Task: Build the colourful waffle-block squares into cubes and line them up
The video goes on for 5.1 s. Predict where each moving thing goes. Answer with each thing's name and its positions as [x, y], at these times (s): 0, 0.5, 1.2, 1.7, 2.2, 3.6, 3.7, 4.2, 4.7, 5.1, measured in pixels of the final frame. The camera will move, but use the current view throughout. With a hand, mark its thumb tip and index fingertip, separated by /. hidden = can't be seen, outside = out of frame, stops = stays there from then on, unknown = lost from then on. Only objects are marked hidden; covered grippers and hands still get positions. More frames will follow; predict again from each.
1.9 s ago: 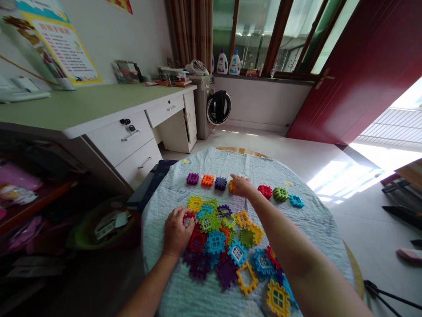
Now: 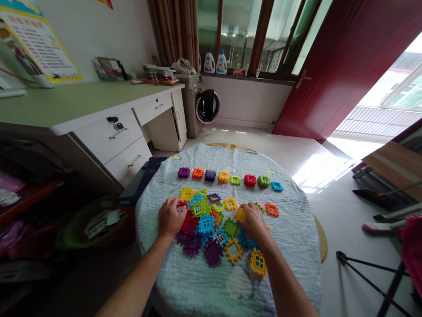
solid yellow waffle square: [240, 216] [241, 213] [230, 202] [229, 204] [231, 193] [223, 174] stops
yellow waffle frame: [230, 204] [230, 204] [230, 204] [229, 206] [231, 196] hidden hidden hidden hidden hidden
right hand: [241, 218]/[240, 211] [238, 217]/[241, 213] [235, 209]/[225, 197] [232, 210]/[223, 201] [230, 200]/[227, 190] [238, 190]/[239, 179] [252, 202]/[252, 194] [280, 226]/[279, 221] [280, 227]/[279, 221] [243, 206]/[238, 202]

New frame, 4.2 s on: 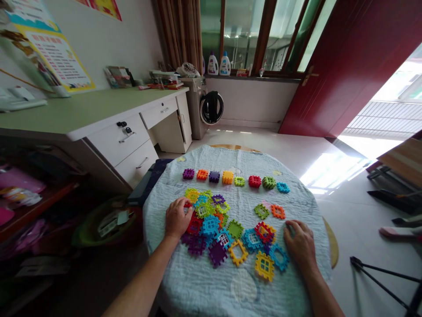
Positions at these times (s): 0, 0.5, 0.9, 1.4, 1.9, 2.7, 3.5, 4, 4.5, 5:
purple waffle frame: [218, 200] [218, 200] [218, 200] [227, 199] [240, 207] hidden [239, 207] [246, 210] [251, 208] [251, 208]
lime waffle window square: [203, 210] [203, 210] [203, 210] [203, 210] [202, 211] [227, 202] stops
lime waffle frame: hidden hidden [221, 211] [221, 211] [221, 211] [221, 211] [221, 211] [221, 211] [229, 209] [236, 209]
right hand: [286, 229]/[286, 224] [286, 230]/[286, 224] [247, 208]/[242, 203] [232, 200]/[229, 199] [211, 213]/[210, 204] [234, 202]/[229, 200] [237, 212]/[232, 201] [243, 216]/[238, 203] [233, 216]/[227, 207] [242, 210]/[241, 202]

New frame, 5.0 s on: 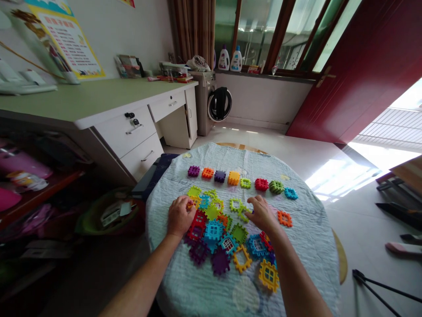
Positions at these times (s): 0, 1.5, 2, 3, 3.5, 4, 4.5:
purple waffle frame: [259, 213] [259, 213] [259, 213] [259, 213] [259, 213] [258, 214] [248, 214]
lime waffle window square: [235, 205] [242, 195] [245, 180] stops
lime waffle frame: [244, 214] [242, 197] [245, 182] hidden hidden hidden hidden
right hand: [247, 213]/[247, 204] [241, 201]/[240, 191] [245, 187]/[244, 179] [246, 198]/[246, 186] [244, 231]/[241, 228] [261, 220]/[261, 208] [245, 224]/[247, 217]

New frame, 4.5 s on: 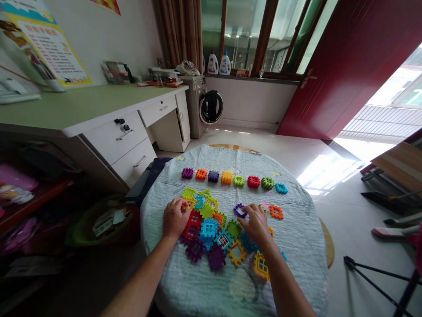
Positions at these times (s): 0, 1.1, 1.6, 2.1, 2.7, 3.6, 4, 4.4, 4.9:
green waffle window square: [260, 212] [260, 212] [258, 211] [255, 210] [256, 212] [257, 214] [257, 214] [253, 215] [265, 190]
solid green waffle square: [233, 229] [235, 223] [235, 224] [235, 224] [235, 224] [238, 218] [254, 211] [253, 212] [265, 189]
right hand: [239, 220]/[240, 214] [242, 219]/[236, 215] [262, 213]/[262, 205] [250, 211]/[251, 208] [236, 210]/[236, 203] [238, 224]/[237, 211] [255, 214]/[257, 209] [253, 217]/[256, 210] [261, 196]/[262, 185]

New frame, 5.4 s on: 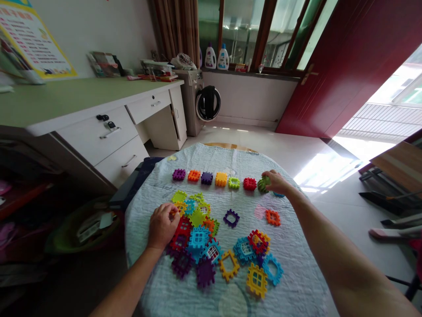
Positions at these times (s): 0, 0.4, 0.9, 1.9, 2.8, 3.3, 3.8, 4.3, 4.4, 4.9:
red waffle frame: [258, 241] [258, 241] [258, 241] [258, 241] [257, 237] [256, 220] stops
blue waffle window square: [199, 238] [199, 238] [199, 238] [199, 238] [199, 238] [199, 238] [216, 224] [238, 219] stops
solid purple waffle square: [205, 272] [205, 272] [205, 272] [205, 272] [205, 272] [205, 272] [219, 252] [230, 236] stops
solid blue waffle square: hidden hidden hidden hidden hidden hidden [212, 229] [218, 223] stops
right hand: [268, 188]/[262, 177] [267, 189]/[260, 174] [276, 192]/[278, 179] [279, 224]/[277, 220] [261, 236]/[256, 235] [229, 239]/[230, 219] [217, 254]/[212, 236] [251, 261]/[239, 240] [250, 261]/[237, 239] [248, 259]/[236, 247]

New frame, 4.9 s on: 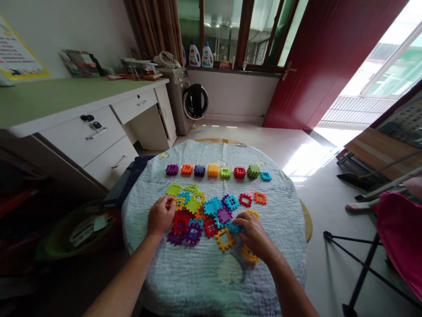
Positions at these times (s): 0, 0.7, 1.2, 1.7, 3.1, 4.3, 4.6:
blue waffle square with white window: [234, 225] [247, 218] [244, 221] [243, 220] [263, 203] [270, 177] [265, 174]
yellow waffle window square: [250, 254] [250, 254] [250, 254] [245, 245] [243, 250] stops
right hand: [240, 233]/[230, 225] [249, 218]/[247, 214] [253, 215]/[250, 215] [244, 231]/[242, 216] [261, 209]/[263, 197] [270, 183]/[269, 173] [268, 179]/[262, 170]

